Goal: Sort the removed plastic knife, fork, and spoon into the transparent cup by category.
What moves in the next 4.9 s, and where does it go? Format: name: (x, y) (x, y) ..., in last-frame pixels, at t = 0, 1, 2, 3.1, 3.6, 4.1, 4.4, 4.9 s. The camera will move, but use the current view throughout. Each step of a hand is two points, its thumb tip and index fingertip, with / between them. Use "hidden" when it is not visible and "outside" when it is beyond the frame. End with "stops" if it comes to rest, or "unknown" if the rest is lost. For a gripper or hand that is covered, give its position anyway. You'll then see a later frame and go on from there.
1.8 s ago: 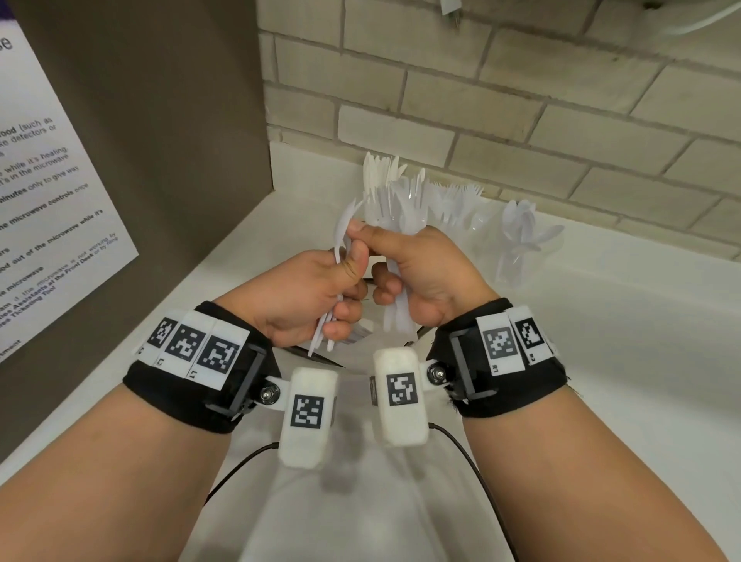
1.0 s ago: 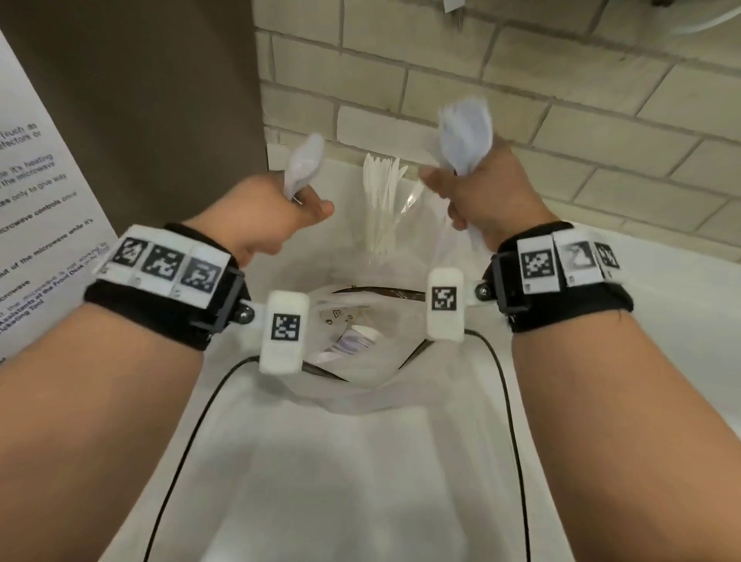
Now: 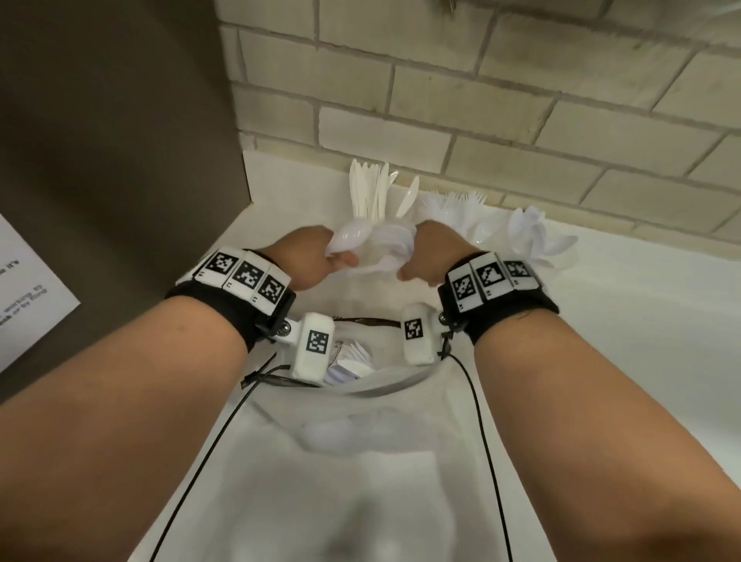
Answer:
small bunch of white plastic spoons: (345, 242) (318, 190) (323, 273) (342, 316) (311, 299) (396, 310) (536, 250) (566, 214)
bunch of white plastic forks: (394, 245) (496, 174) (554, 139) (447, 227) (452, 238) stops
clear plastic zip bag: (361, 382) (361, 382) (361, 382) (361, 382) (361, 382) (361, 382) (361, 382) (386, 413)
left hand: (344, 260)/(355, 263) (383, 229)/(368, 221) (356, 282)/(350, 289) (361, 332)/(357, 336) (318, 316)/(331, 325) (387, 335)/(392, 359) (372, 349)/(382, 331) (350, 422)/(371, 345)
right hand: (399, 276)/(412, 259) (422, 170)/(426, 163) (498, 144)/(511, 130) (452, 201)/(457, 190) (386, 311)/(371, 303) (368, 287)/(386, 286) (560, 203)/(564, 201) (571, 212)/(571, 205)

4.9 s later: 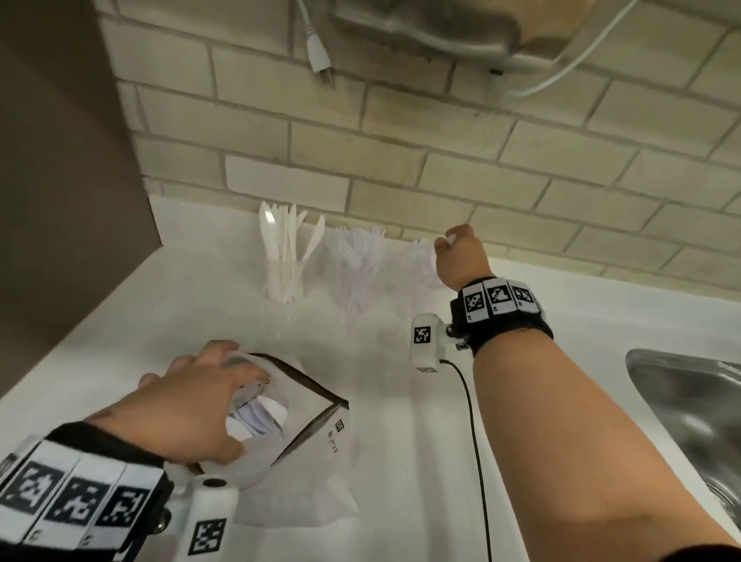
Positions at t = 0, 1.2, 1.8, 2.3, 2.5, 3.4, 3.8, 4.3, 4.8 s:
clear plastic zip bag: (289, 440) (281, 442) (276, 445) (266, 445) (269, 452) (245, 442) (209, 453) stops
bunch of white plastic spoons and mixed cutlery: hidden (277, 414) (267, 397) (263, 393) (258, 406) (297, 339) (315, 293) (269, 258) (263, 281)
left hand: (251, 454)/(276, 375) (224, 438)/(271, 392) (216, 411)/(242, 362) (200, 415)/(230, 373) (218, 419)/(251, 387) (252, 445)/(237, 360) (237, 361)/(245, 335) (214, 313)/(273, 314) (152, 243)/(225, 239)
right hand: (449, 242)/(451, 236) (281, 429)/(286, 387) (280, 423)/(279, 382) (268, 430)/(281, 409) (264, 441)/(280, 426) (256, 367)/(276, 338) (279, 286)/(284, 279) (215, 268)/(224, 261) (220, 326)/(217, 309)

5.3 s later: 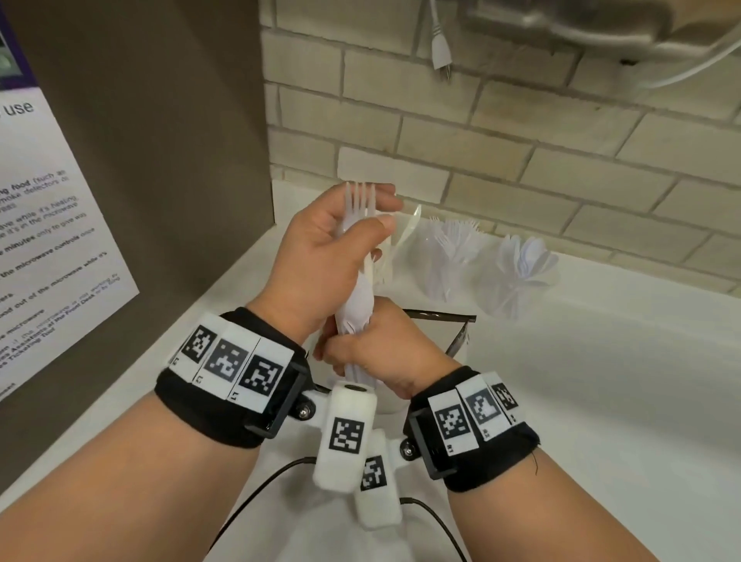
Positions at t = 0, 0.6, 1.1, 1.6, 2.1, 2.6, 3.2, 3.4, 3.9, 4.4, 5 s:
bunch of white plastic spoons and mixed cutlery: (359, 290) (355, 300) (368, 278) (402, 233) (395, 239) (297, 256) (346, 296) (347, 297) (341, 300) (336, 278) (341, 276)
bunch of cream plastic knives: hidden hidden hidden hidden hidden hidden (363, 313) (365, 308) (374, 297) (401, 250) (423, 251)
left hand: (391, 217)/(400, 185) (348, 211)/(372, 197) (412, 278)/(378, 233) (330, 254)/(388, 290) (334, 230)/(379, 257) (334, 236)/(336, 254) (373, 297)/(393, 299) (373, 292)/(388, 309) (365, 299)/(382, 316) (356, 283)/(340, 271) (369, 292)/(347, 264)
right hand: (321, 355)/(327, 348) (309, 348)/(319, 330) (331, 327)/(326, 290) (339, 256)/(363, 240) (338, 279)/(341, 270) (350, 255)/(375, 283) (375, 246)/(375, 258) (380, 244)/(377, 255) (392, 231)/(390, 256) (346, 239)/(374, 236) (360, 246)/(389, 236)

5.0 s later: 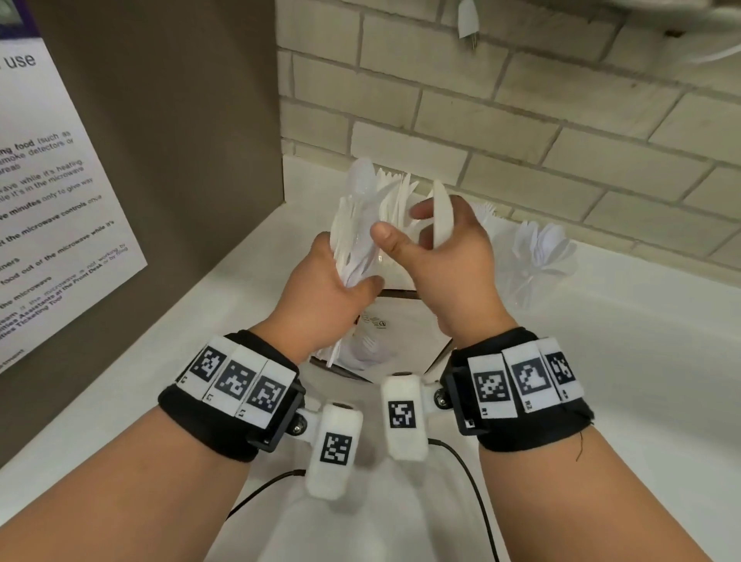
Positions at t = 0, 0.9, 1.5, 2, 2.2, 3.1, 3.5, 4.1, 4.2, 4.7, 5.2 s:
bunch of white plastic spoons and mixed cutlery: (353, 255) (357, 242) (354, 253) (353, 253) (351, 251) (352, 252) (353, 224) (357, 221) (359, 224) (356, 212) (362, 210)
bunch of cream plastic knives: (441, 232) (398, 233) (410, 244) (419, 246) (427, 240) (461, 183) (387, 191) (391, 180) (390, 186) (403, 193) (421, 193)
left hand: (382, 273)/(360, 243) (371, 269)/(346, 238) (374, 269)/(343, 244) (365, 267)/(336, 229) (365, 265)/(336, 227) (361, 265)/(338, 250) (358, 252)/(341, 221) (364, 255)/(354, 222) (369, 258)/(357, 219) (368, 238)/(354, 227) (361, 236)/(350, 219)
right hand: (375, 224)/(406, 215) (355, 236)/(371, 252) (381, 231)/(378, 216) (389, 229)/(391, 206) (400, 219)/(401, 197) (487, 145)/(465, 155) (345, 211)/(371, 213) (363, 222)/(382, 239) (367, 222)/(377, 238) (377, 211)/(373, 213) (393, 204)/(400, 218)

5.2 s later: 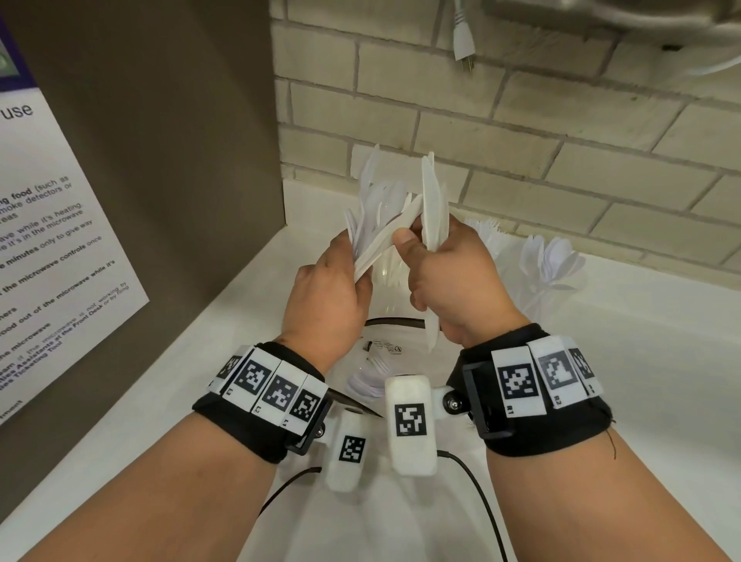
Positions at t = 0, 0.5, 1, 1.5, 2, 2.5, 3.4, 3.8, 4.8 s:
bunch of white plastic spoons and mixed cutlery: (366, 238) (365, 235) (317, 231) (330, 221) (340, 230) (350, 236) (370, 273) (375, 276) (336, 260)
bunch of cream plastic knives: (434, 238) (443, 228) (538, 142) (416, 165) (397, 227) stops
few white plastic forks: hidden hidden hidden hidden hidden hidden (393, 235) (408, 229) (440, 240)
left hand: (366, 264)/(354, 246) (365, 268)/(357, 251) (332, 258)/(333, 257) (342, 245)/(346, 252) (351, 252)/(352, 262) (351, 263)/(365, 264) (386, 280)/(401, 278) (395, 287)/(409, 291) (355, 263)/(381, 279)
right hand: (398, 231)/(406, 246) (414, 218)/(404, 227) (517, 138)/(518, 143) (420, 167)/(423, 155) (406, 188)/(429, 172) (397, 136)/(378, 148) (399, 210)/(394, 213) (436, 171)/(426, 181) (453, 176)/(456, 187)

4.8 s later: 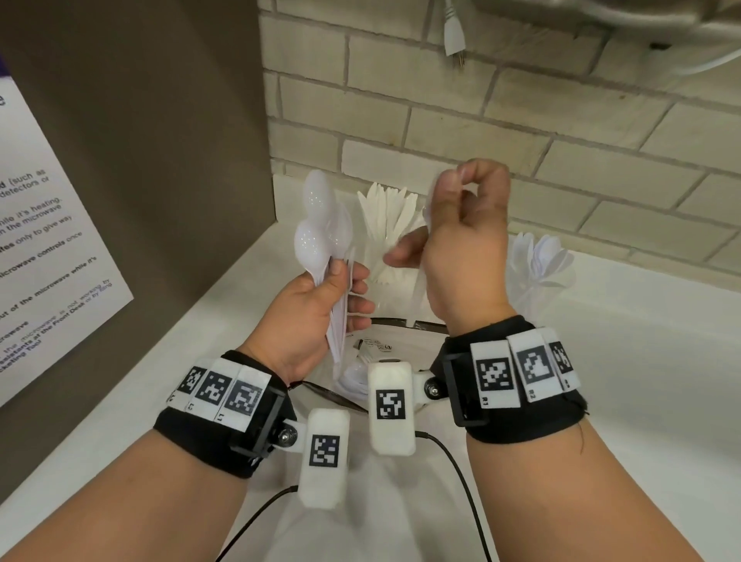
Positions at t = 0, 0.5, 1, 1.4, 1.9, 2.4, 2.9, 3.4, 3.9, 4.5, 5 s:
bunch of white plastic spoons and mixed cutlery: (324, 257) (323, 254) (327, 247) (311, 257) (315, 245) (327, 256) (357, 272) (386, 289) (388, 304) (404, 313) (439, 303)
few white plastic forks: (428, 238) (395, 268) (399, 263) (462, 197) (417, 180) hidden hidden hidden hidden (407, 228) (407, 228)
left hand: (343, 260)/(370, 276) (353, 261)/(373, 260) (356, 254)/(376, 257) (337, 250)/(338, 266) (334, 236)/(326, 263) (348, 251)/(339, 272) (391, 275)/(385, 281) (394, 297)/(407, 293) (385, 283)/(406, 303) (432, 335)/(411, 354) (447, 326)/(428, 339)
right hand: (441, 172)/(444, 184) (350, 268)/(351, 267) (357, 252)/(355, 262) (479, 164)/(468, 146) (402, 170)/(399, 161) (407, 177)/(394, 171) (354, 221)/(351, 208) (394, 274)/(398, 218) (425, 298)/(403, 233) (389, 293)/(397, 282) (435, 276)/(437, 274)

